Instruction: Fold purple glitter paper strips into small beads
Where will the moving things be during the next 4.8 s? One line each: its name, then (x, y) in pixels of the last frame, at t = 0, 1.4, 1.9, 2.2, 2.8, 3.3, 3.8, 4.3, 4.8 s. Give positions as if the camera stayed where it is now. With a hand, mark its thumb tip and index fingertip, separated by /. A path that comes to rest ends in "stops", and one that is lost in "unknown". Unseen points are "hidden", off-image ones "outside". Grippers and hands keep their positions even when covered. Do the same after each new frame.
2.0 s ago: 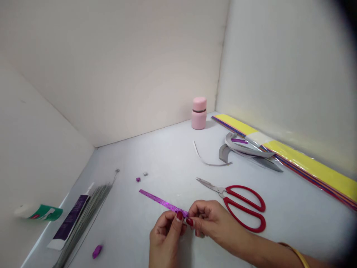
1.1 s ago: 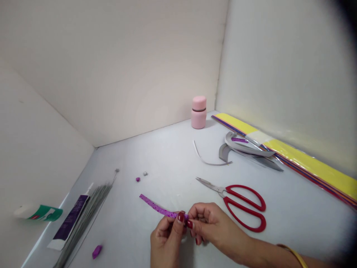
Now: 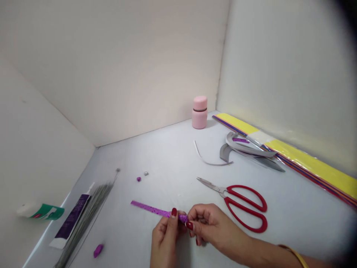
purple glitter paper strip: (161, 212) (154, 211) (166, 205) (164, 205) (167, 205) (177, 206) (191, 221) (188, 217) (186, 215)
left hand: (181, 211)/(187, 218) (181, 213)/(188, 223) (187, 216)/(188, 228) (185, 215)/(186, 226) (187, 215)/(188, 225) (197, 226)/(184, 228) (192, 222)/(181, 225) (185, 216)/(186, 217) (188, 217)/(189, 222)
right hand: (188, 227)/(191, 230) (185, 217)/(191, 229) (185, 220)/(191, 231) (186, 219)/(190, 230) (186, 220)/(191, 229) (199, 217)/(183, 220) (194, 217)/(186, 224) (188, 220)/(189, 231) (187, 220)/(193, 229)

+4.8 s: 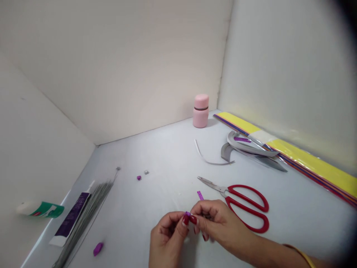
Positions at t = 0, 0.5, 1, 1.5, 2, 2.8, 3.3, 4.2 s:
left hand: (189, 216)/(190, 221) (186, 224)/(193, 218) (186, 217)/(189, 219) (190, 214)/(191, 220) (189, 214)/(190, 219) (186, 211)/(185, 214) (188, 219)/(187, 216) (189, 215)/(186, 212)
right hand: (188, 219)/(194, 229) (189, 218)/(187, 225) (189, 216)/(191, 228) (188, 216)/(193, 225) (188, 216)/(192, 224) (187, 219)/(189, 224) (187, 215)/(192, 223) (188, 217)/(186, 221)

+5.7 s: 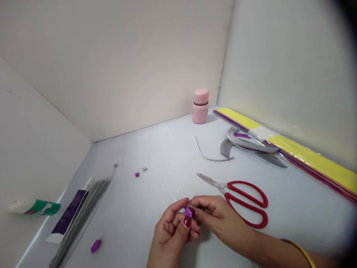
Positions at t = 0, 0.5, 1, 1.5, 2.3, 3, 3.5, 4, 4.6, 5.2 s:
left hand: (192, 217)/(188, 202) (192, 220)/(185, 200) (188, 216)/(184, 210) (184, 212)/(187, 209) (183, 222)/(190, 210) (186, 213)/(189, 216) (185, 211)/(185, 216) (184, 211)/(185, 215) (184, 210)/(184, 213) (187, 210)/(185, 212)
right hand: (189, 210)/(188, 222) (190, 212)/(187, 221) (188, 216)/(185, 224) (188, 215)/(189, 223) (188, 216)/(187, 222) (186, 215)/(190, 225) (186, 217)/(189, 225) (185, 219)/(187, 223) (188, 211)/(190, 222) (186, 214)/(191, 221)

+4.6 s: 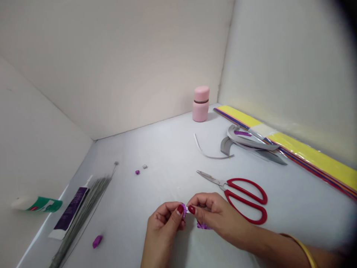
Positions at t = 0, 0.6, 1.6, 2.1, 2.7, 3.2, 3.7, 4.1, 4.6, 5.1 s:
purple glitter paper strip: (185, 209) (186, 208) (187, 205) (188, 207) (186, 207) (193, 225) (195, 226) (187, 207) stops
left hand: (184, 206)/(184, 210) (186, 207)/(185, 209) (180, 217)/(190, 210) (185, 209)/(186, 208) (183, 212)/(187, 211) (182, 215)/(189, 209) (185, 210)/(189, 209) (184, 211)/(186, 208) (185, 206)/(182, 205) (180, 217)/(190, 211)

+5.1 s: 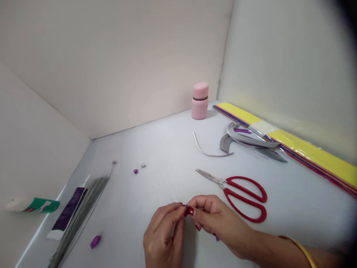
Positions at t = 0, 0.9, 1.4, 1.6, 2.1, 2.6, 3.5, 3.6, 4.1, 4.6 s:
left hand: (179, 217)/(189, 211) (187, 209)/(187, 207) (184, 210)/(186, 209) (183, 211)/(186, 209) (180, 214)/(185, 204) (182, 208)/(185, 209) (184, 212)/(186, 204) (185, 210)/(188, 207) (185, 206)/(186, 207) (181, 215)/(188, 208)
right hand: (186, 209)/(189, 219) (185, 207)/(193, 223) (186, 210)/(190, 223) (186, 209)/(186, 220) (187, 207)/(193, 222) (183, 211)/(191, 220) (187, 204)/(186, 212) (186, 204)/(188, 214) (185, 208)/(190, 215) (185, 208)/(186, 213)

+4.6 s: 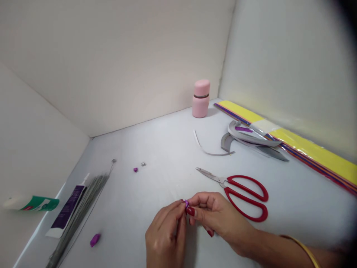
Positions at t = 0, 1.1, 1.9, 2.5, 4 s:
left hand: (181, 214)/(188, 207) (183, 204)/(181, 204) (182, 214)/(190, 209) (186, 206)/(187, 209) (183, 204)/(181, 205)
right hand: (185, 207)/(186, 212) (184, 207)/(188, 214) (187, 204)/(188, 210) (186, 203)/(190, 212) (184, 213)/(190, 220)

